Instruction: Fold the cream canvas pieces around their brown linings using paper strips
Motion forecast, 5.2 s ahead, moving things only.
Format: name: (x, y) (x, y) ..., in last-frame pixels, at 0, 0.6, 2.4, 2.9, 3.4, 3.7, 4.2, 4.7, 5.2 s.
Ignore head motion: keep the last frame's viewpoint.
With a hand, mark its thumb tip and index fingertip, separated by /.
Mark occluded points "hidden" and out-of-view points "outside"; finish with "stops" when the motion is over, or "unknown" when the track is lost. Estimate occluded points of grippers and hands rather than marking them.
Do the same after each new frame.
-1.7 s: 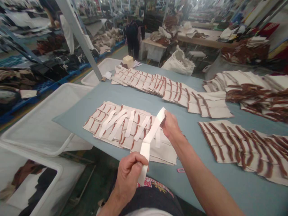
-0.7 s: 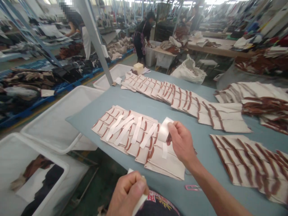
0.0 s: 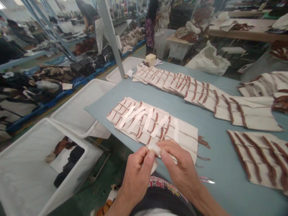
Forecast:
bunch of white paper strips: (153, 159) (155, 160) hidden hidden (162, 170) (159, 168) (159, 161) (146, 143) (148, 140)
white paper strip: hidden hidden (198, 116) (197, 124) (187, 137) stops
right hand: (160, 150)/(154, 156) (162, 149)/(155, 155) (207, 98)/(208, 99) (196, 121)/(198, 119) (194, 141)/(192, 141) (182, 158)/(172, 171) (161, 131)/(156, 134) (155, 115)/(155, 117) (155, 114)/(156, 113)

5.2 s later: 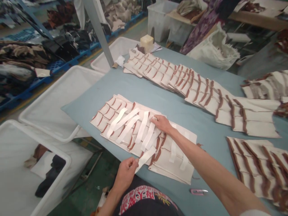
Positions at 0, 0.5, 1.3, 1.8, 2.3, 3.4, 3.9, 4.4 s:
bunch of white paper strips: (142, 161) (118, 191) outside outside outside outside outside outside
white paper strip: hidden hidden hidden hidden hidden (196, 145) (201, 160) (215, 195)
left hand: (139, 158)/(136, 170) (120, 176)/(117, 194) outside/(140, 204) outside/(147, 215) outside outside unknown
right hand: (151, 120)/(152, 117) (156, 111)/(162, 111) outside/(160, 214) outside outside (207, 113)/(202, 115) unknown

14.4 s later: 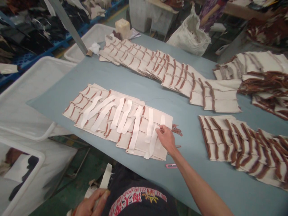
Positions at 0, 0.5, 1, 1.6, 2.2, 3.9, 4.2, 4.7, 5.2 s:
bunch of white paper strips: hidden hidden (99, 186) (41, 187) (38, 181) hidden hidden hidden hidden
white paper strip: hidden hidden hidden hidden hidden (186, 153) (187, 136) (194, 125) (171, 139)
right hand: (156, 129)/(158, 128) (164, 120)/(167, 117) (145, 134)/(143, 134) (73, 181)/(57, 179) (54, 176)/(56, 191) (210, 126)/(209, 124) (207, 119)/(208, 117) (212, 114)/(206, 114) (177, 143)/(176, 140)

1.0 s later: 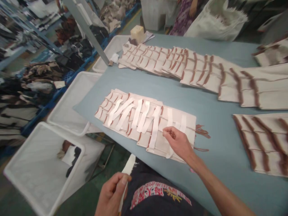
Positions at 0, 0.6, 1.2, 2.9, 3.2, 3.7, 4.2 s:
bunch of white paper strips: (126, 177) (89, 168) (86, 164) hidden hidden hidden hidden
white paper strip: hidden hidden hidden (214, 158) (215, 139) (224, 126) (194, 140)
left hand: (127, 178)/(130, 187) (75, 150)/(104, 151) (73, 153)/(101, 155) unknown
right hand: (164, 134)/(162, 134) (108, 168)/(98, 164) (96, 162)/(97, 174) (248, 127)/(247, 125) (243, 118)/(245, 116) (251, 112)/(242, 112) (201, 145)/(201, 142)

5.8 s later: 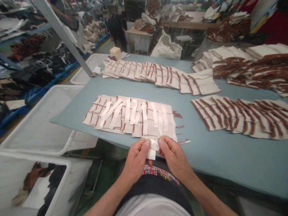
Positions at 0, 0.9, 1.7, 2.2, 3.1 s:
bunch of white paper strips: (152, 150) (201, 176) (184, 158) (175, 142) (161, 148)
white paper strip: hidden (190, 124) (190, 108) (187, 127) (187, 127)
left hand: (151, 139)/(153, 153) (199, 195)/(186, 194) (184, 159)/(181, 169) (178, 135)/(171, 150) (156, 137)/(159, 158)
right hand: (158, 138)/(160, 150) (193, 100)/(193, 101) (195, 107)/(197, 104) (201, 135)/(202, 132) (164, 148)/(162, 160)

